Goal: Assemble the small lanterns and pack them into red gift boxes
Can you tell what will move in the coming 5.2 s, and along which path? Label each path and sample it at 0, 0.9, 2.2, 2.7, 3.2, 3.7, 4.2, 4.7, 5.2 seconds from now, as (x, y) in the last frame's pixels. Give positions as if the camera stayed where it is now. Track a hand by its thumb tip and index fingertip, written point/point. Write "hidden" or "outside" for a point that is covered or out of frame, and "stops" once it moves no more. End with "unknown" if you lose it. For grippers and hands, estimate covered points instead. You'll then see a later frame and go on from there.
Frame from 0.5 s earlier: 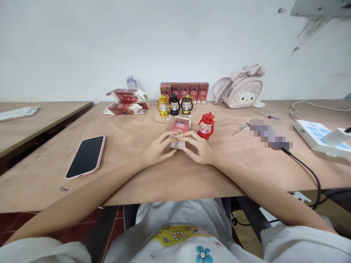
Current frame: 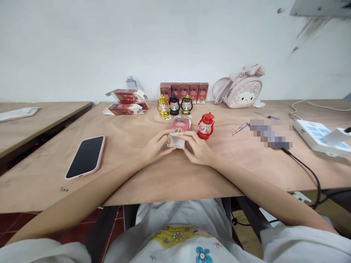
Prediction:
red gift box: (179, 131) (180, 133) (164, 140) (158, 143) (158, 142) (157, 142) (156, 143) (166, 145) (178, 135)
left hand: (175, 147)/(169, 146) (173, 150)/(175, 148) (176, 153)/(176, 145) (174, 154)/(174, 148) (180, 157)/(178, 145) (180, 156)/(179, 145) (178, 155)/(178, 144) (182, 169)/(180, 159) (181, 155)/(173, 126)
right hand: (185, 147)/(177, 136) (185, 146)/(184, 131) (183, 147)/(177, 142) (178, 152)/(179, 149) (178, 151)/(182, 150) (178, 151)/(182, 149) (175, 151)/(180, 148) (181, 152)/(172, 136) unknown

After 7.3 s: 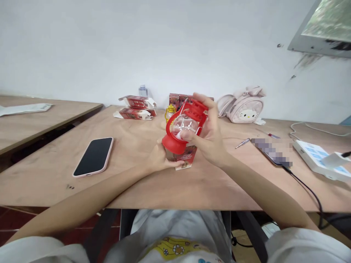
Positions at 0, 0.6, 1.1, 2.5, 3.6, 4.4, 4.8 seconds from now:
small red lantern: (185, 127) (190, 132) (188, 135) hidden hidden hidden hidden
left hand: (183, 162)/(174, 138) (183, 161)/(172, 136) (182, 161)/(171, 132) (182, 161)/(183, 139) (182, 161)/(181, 136) (181, 162)/(177, 133) (182, 161)/(177, 133)
right hand: (181, 132)/(193, 93) (181, 136)/(183, 117) (183, 139)/(180, 130) (188, 135)/(187, 114) (190, 135)/(185, 122) (187, 148)/(179, 138) (190, 140)/(176, 137)

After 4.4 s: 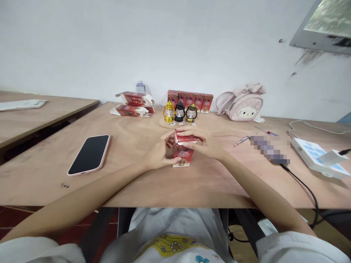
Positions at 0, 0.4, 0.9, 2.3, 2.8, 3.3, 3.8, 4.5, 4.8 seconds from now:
red gift box: (182, 150) (182, 151) (183, 149) (202, 128) (209, 115) (206, 112) (211, 100) (181, 100) (181, 100)
left hand: (179, 160)/(174, 131) (179, 159)/(174, 131) (179, 159)/(176, 131) (178, 160)/(180, 147) stops
right hand: (184, 146)/(177, 135) (187, 138)/(173, 135) (182, 153)/(174, 137) (197, 132)/(206, 120) (205, 117)/(211, 109) (203, 117)/(215, 106) (206, 102)/(212, 94) (179, 97)/(183, 96) (193, 100)/(192, 97)

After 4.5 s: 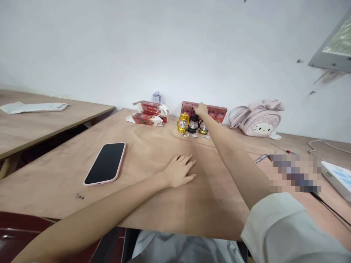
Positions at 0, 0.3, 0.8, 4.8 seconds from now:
black and gold lantern: (203, 127) (203, 127) (205, 126) (188, 159)
left hand: (196, 176)/(195, 161) (196, 175)/(196, 162) (196, 175)/(197, 162) (185, 165)/(194, 154)
right hand: (194, 108)/(198, 107) (208, 112)/(207, 109) (201, 130)/(202, 126) (222, 144)/(218, 140)

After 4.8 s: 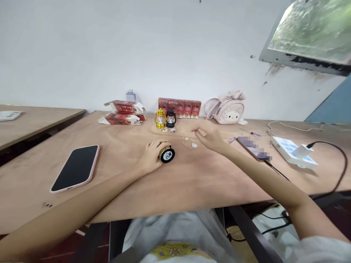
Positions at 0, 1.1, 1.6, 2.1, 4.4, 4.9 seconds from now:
silver button battery: hidden (177, 150) (174, 152) (173, 150) (179, 162) (179, 162)
left hand: (162, 158)/(170, 146) (171, 152)/(175, 144) stops
right hand: (192, 133)/(189, 130) (180, 150)/(178, 150) (177, 154)/(172, 155) (177, 152)/(171, 152) unknown

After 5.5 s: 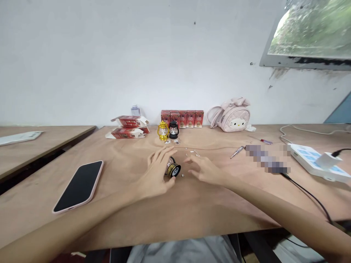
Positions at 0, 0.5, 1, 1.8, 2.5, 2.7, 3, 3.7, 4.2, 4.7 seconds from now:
black and gold lantern: (171, 167) (174, 162) (177, 165) (177, 166) (173, 156) (174, 157) (175, 160) stops
silver button battery: hidden hidden hidden hidden hidden hidden hidden (194, 157) (185, 162) (177, 165)
left hand: (171, 174)/(177, 149) (179, 173)/(181, 154) (180, 175)/(182, 159) (181, 178)/(184, 162) (172, 157)/(175, 152) (172, 156)/(176, 154) (173, 160)/(177, 156) (174, 160)/(178, 156) stops
right hand: (191, 169)/(185, 164) (186, 176)/(180, 178) (184, 179)/(181, 180) (185, 175)/(182, 179) (200, 156)/(194, 153) (200, 157)/(196, 155) (202, 157)/(196, 155) (196, 157)/(193, 156) (187, 162)/(186, 162) (181, 166)/(178, 170)

